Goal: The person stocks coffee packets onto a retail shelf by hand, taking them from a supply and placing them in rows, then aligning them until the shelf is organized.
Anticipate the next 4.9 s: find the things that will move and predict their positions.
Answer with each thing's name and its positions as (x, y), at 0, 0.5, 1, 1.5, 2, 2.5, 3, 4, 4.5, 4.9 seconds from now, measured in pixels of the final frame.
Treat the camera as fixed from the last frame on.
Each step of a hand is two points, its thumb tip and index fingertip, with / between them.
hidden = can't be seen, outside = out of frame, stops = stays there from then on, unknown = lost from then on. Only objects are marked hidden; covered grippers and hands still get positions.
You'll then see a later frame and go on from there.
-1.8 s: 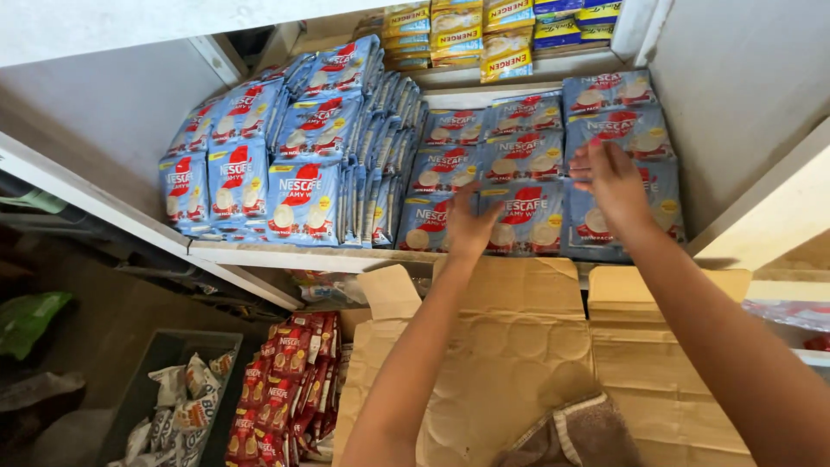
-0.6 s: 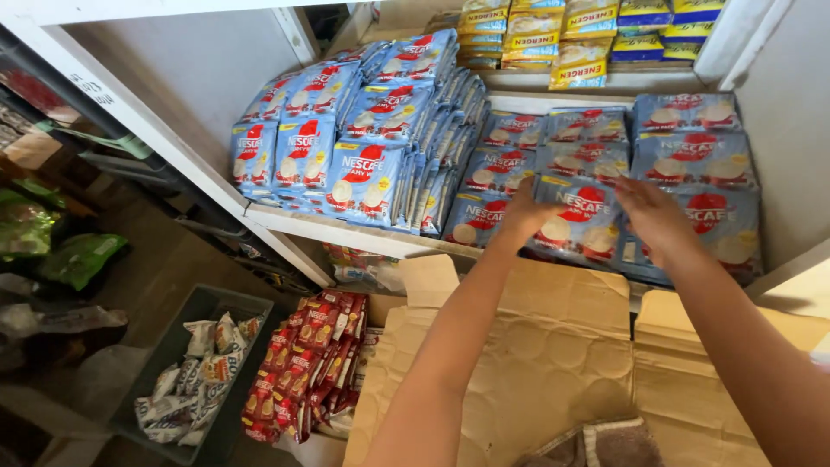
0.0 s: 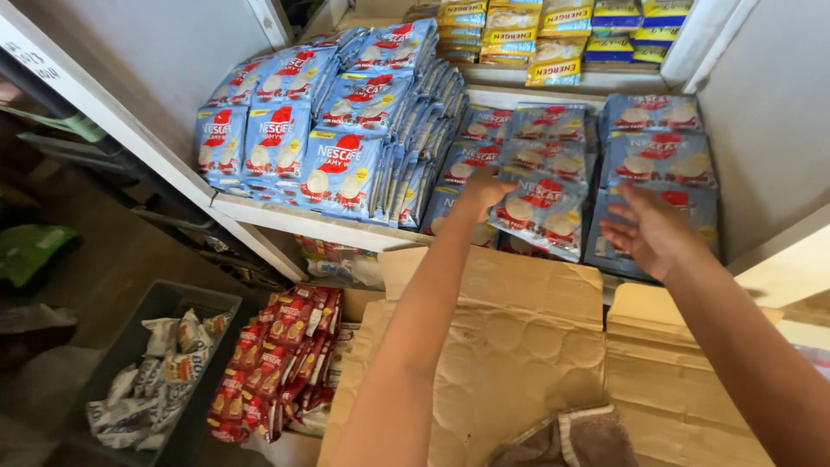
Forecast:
bundle of blue Nescafe sachet strips: (546, 175) (538, 177) (537, 201) (542, 228) (553, 224) (576, 276) (588, 335) (624, 357) (634, 366) (641, 369)
left hand: (518, 185)/(504, 170) (499, 187)/(486, 184) (497, 220)/(513, 214) (510, 255)/(519, 228) (519, 246)/(522, 224) (511, 279)/(526, 262) (538, 366)/(530, 299) (556, 405)/(547, 310) (561, 430)/(565, 322) (565, 442)/(568, 329)
right hand: (630, 188)/(618, 190) (596, 201)/(585, 211) (594, 179)/(557, 200) (553, 208)/(549, 217) (581, 199)/(572, 197) (609, 261)/(599, 231) (624, 332)/(623, 281) (690, 332)/(645, 319) (683, 343)/(662, 319) (695, 343)/(678, 313)

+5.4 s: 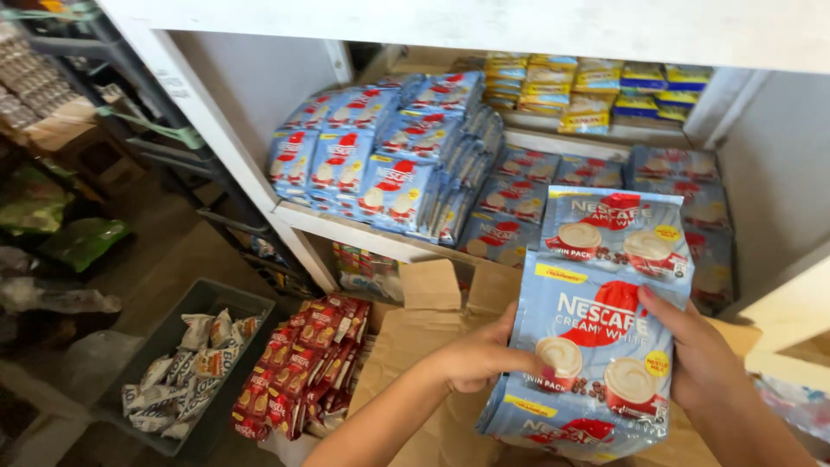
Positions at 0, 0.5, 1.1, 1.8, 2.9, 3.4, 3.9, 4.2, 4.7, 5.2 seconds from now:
bundle of blue Nescafe sachet strips: (599, 322) (527, 210) (442, 124) (435, 127) (429, 124) (430, 124) (424, 134) stops
left hand: (543, 375)/(547, 300) (413, 283)/(427, 258) (385, 197)/(362, 188) (375, 174)/(345, 167) (406, 146)/(374, 119) (431, 152)/(400, 118) (423, 159)/(389, 124) (360, 204)/(353, 219) (398, 185)/(366, 205) (394, 190)/(367, 210)
right hand: (646, 293)/(628, 273) (560, 169)/(547, 158) (457, 67)/(447, 66) (467, 68)/(470, 58) (429, 99)/(425, 92) (429, 106)/(427, 91) (427, 98)/(427, 83) (475, 105)/(482, 96) (534, 135)/(534, 140) (514, 170)/(506, 178)

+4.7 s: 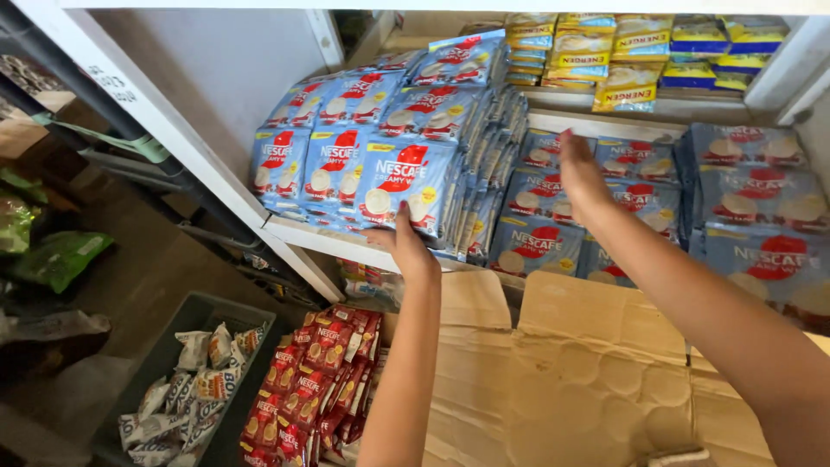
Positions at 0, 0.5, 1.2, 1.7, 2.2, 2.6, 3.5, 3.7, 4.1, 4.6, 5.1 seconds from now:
flattened brown cardboard box: (590, 396) (590, 396) (590, 396) (578, 444) (577, 438) (581, 463) (586, 453) stops
left hand: (402, 205)/(364, 225) (398, 212)/(366, 231) (493, 328)/(424, 299) outside outside outside outside outside/(771, 453) (664, 362)/(617, 306) (596, 273)/(558, 249) (574, 280)/(540, 250)
right hand: (565, 133)/(562, 136) (542, 178)/(529, 184) (686, 373)/(644, 357) outside outside outside outside outside (730, 348)/(713, 315) (619, 242)/(604, 242) (576, 236)/(568, 245)

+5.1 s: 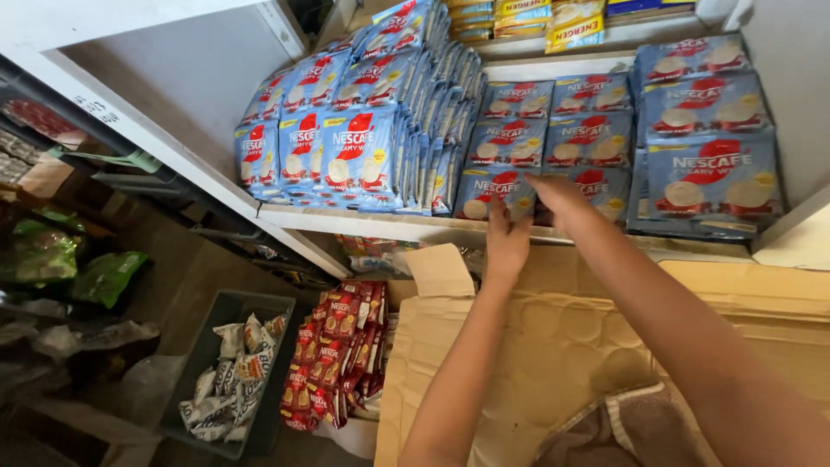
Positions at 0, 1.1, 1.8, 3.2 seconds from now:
bundle of blue Nescafe sachet strips: (506, 145) (511, 134) (514, 146) (497, 204)
left hand: (526, 215)/(494, 193) (507, 206)/(516, 202) (503, 179)/(521, 175) (504, 245)/(504, 228)
right hand: (526, 173)/(524, 183) (517, 161)/(517, 147) (531, 169)/(533, 156) (562, 160)/(516, 169)

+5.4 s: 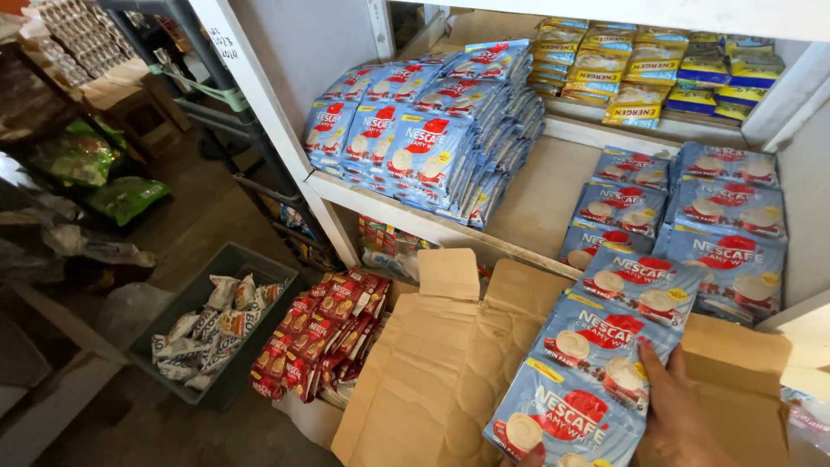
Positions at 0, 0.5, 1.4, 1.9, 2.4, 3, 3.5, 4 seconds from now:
bundle of blue Nescafe sachet strips: (602, 357) (572, 306) (376, 84) (335, 71) (342, 84) (333, 80) stops
right hand: (644, 347)/(654, 331) (614, 292)/(626, 267) (406, 44)/(418, 21) (364, 25)/(379, 4) (373, 57)/(381, 51) (346, 94)/(345, 72) (349, 99)/(339, 79) (360, 93)/(342, 79)

